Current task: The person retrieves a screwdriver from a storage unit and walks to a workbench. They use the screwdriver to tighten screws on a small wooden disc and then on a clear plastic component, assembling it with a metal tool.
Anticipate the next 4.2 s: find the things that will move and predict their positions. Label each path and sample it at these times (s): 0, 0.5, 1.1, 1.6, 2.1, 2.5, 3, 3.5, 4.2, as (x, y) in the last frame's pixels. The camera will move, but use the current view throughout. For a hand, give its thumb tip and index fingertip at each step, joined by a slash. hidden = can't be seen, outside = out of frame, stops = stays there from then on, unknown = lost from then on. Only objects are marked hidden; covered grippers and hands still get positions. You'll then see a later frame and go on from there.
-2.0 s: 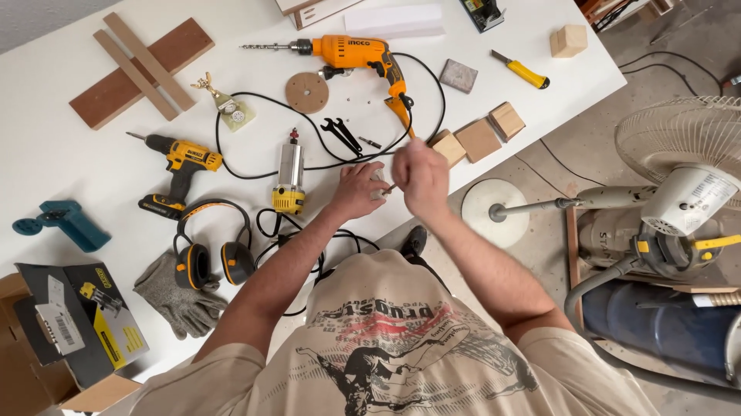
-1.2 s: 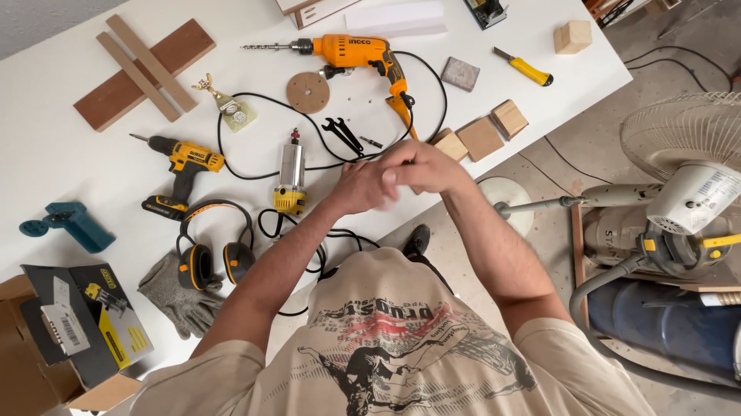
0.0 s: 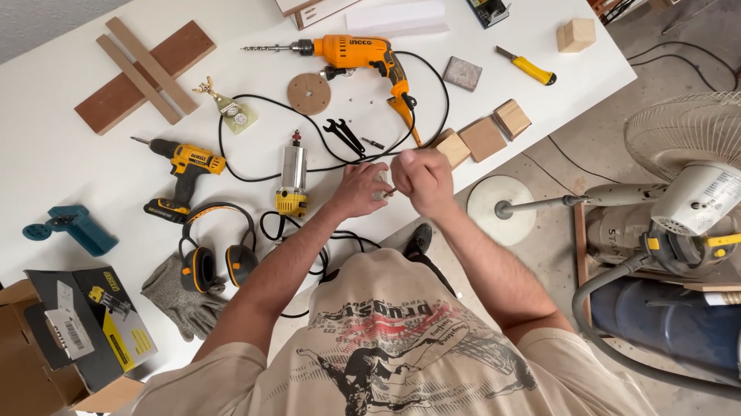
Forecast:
long screwdriver with yellow handle: (394, 190) (396, 187) (395, 189) (398, 185) (398, 195) (398, 190) (397, 189) (394, 191) (416, 173)
clear plastic router base: (381, 187) (382, 187) (383, 188) (380, 188) (373, 187) (368, 183) stops
left hand: (385, 205)/(388, 193) (385, 203)/(386, 193) (385, 203)/(384, 194) (385, 202)/(383, 192) (377, 207)/(382, 167) (367, 206)/(362, 167) stops
right hand: (402, 152)/(410, 192) (398, 159)/(418, 189) (393, 145)/(410, 184) (395, 156)/(412, 186) (397, 155)/(411, 189) (397, 161)/(411, 191) (395, 164)/(419, 189) (398, 152)/(404, 193) (418, 143)/(433, 176)

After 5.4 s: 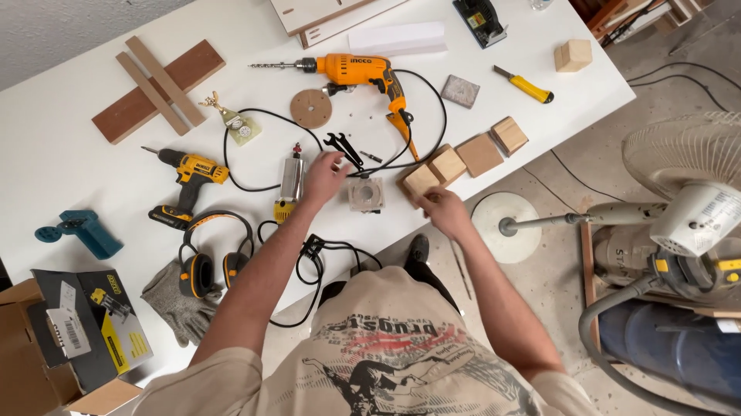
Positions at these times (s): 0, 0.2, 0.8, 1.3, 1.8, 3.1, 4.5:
long screwdriver with yellow handle: (456, 257) (484, 259) (518, 167) (419, 157) (409, 169) (346, 157) (342, 169)
left hand: (350, 168)/(344, 158) (347, 138)/(344, 135) (357, 149)/(357, 147) (338, 192)/(340, 186) (331, 197)/(331, 189) (351, 190)/(353, 181) (360, 196)/(346, 184)
right hand: (415, 199)/(420, 203) (462, 200)/(461, 207) (612, 128)/(580, 164) (529, 102)/(487, 144) (527, 113)/(486, 147) (327, 104)/(340, 141) (328, 124)/(332, 159)

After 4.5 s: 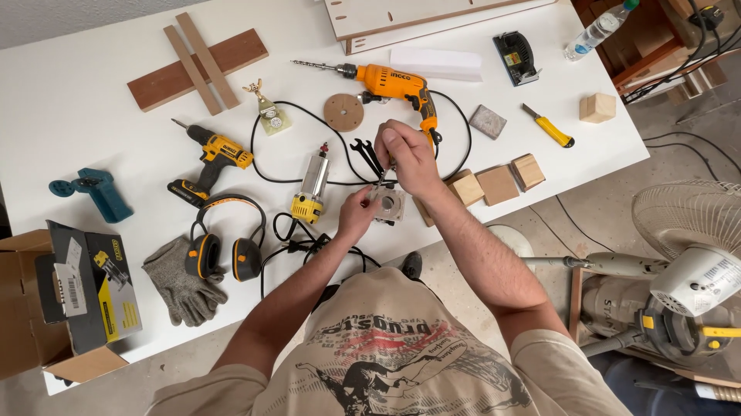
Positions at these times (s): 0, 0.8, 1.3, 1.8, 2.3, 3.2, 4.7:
long screwdriver with yellow handle: (388, 170) (410, 152) (414, 148) (416, 149) (417, 149) (417, 150) (406, 169)
left hand: (381, 202)/(369, 187) (400, 213)/(391, 177) (399, 213)/(392, 178) (402, 212)/(394, 178) (402, 211)/(394, 176) (402, 211)/(393, 176) (401, 214)/(391, 182)
right hand: (385, 125)/(379, 159) (415, 115)/(405, 123) (410, 116)/(438, 107) (422, 127)/(430, 117) (424, 130)/(429, 113) (422, 132)/(428, 119) (412, 155)/(418, 173)

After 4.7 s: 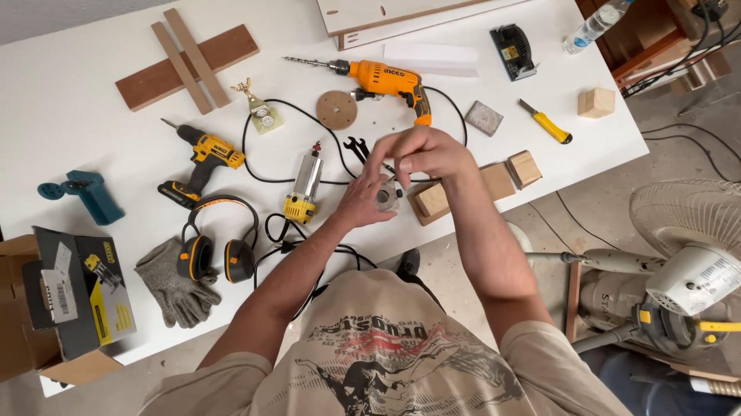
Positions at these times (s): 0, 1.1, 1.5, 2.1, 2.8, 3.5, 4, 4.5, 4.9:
long screwdriver with yellow handle: (395, 173) (407, 155) (401, 165) (409, 152) (400, 163) (399, 162) (394, 161) (402, 156) (400, 162)
right hand: (400, 159)/(407, 177) (413, 109)/(418, 145) (405, 120)/(417, 149) (429, 100)/(427, 138) (411, 129)/(403, 159) (402, 141)/(421, 160) (404, 146)/(406, 167) (403, 135)/(404, 164) (422, 115)/(409, 159)

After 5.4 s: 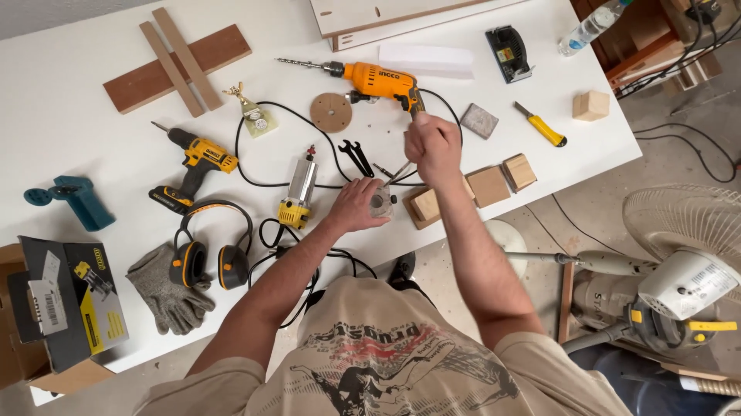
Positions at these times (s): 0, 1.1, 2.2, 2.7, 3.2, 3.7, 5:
long screwdriver with yellow handle: (405, 166) hidden (387, 123) (364, 129) (359, 123) stops
clear plastic router base: (380, 202) (408, 231) (303, 244) (330, 216) (385, 204) (420, 235) (401, 229)
left hand: (386, 219)/(381, 182) (390, 271)/(381, 206) (272, 230)/(300, 221) (302, 211)/(315, 202) (360, 186)/(358, 174) (389, 249)/(377, 260) unknown
right hand: (417, 118)/(427, 151) (414, 255)/(429, 197) (429, 141)/(424, 145) (388, 149)/(393, 143) (375, 240)/(404, 182) (410, 254)/(428, 224) (391, 247)/(409, 217)

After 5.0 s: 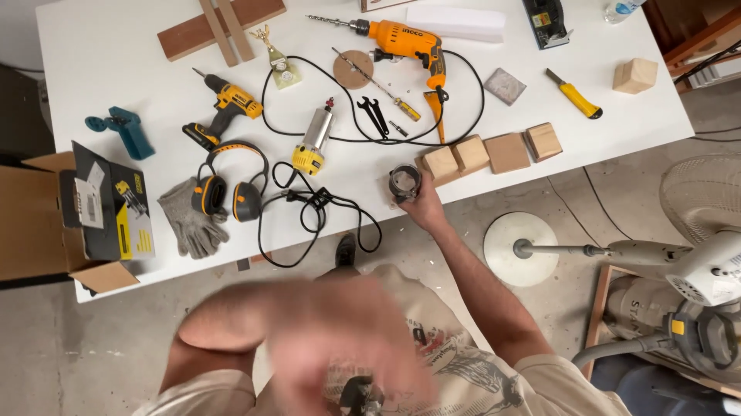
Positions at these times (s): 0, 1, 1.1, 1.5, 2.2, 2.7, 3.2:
clear plastic router base: (404, 184) (394, 185) (388, 182) (417, 165) (408, 194) (393, 215) (376, 226)
silver and yellow trim router: (315, 139) (301, 133) (299, 137) (324, 195) (358, 233) (362, 254) (355, 265)
right hand: (392, 199)/(414, 173) (381, 206)/(411, 184) (380, 207)/(409, 182) (435, 195)/(439, 136) (455, 205)/(414, 159) (433, 226)/(421, 178) (379, 260)/(388, 247)

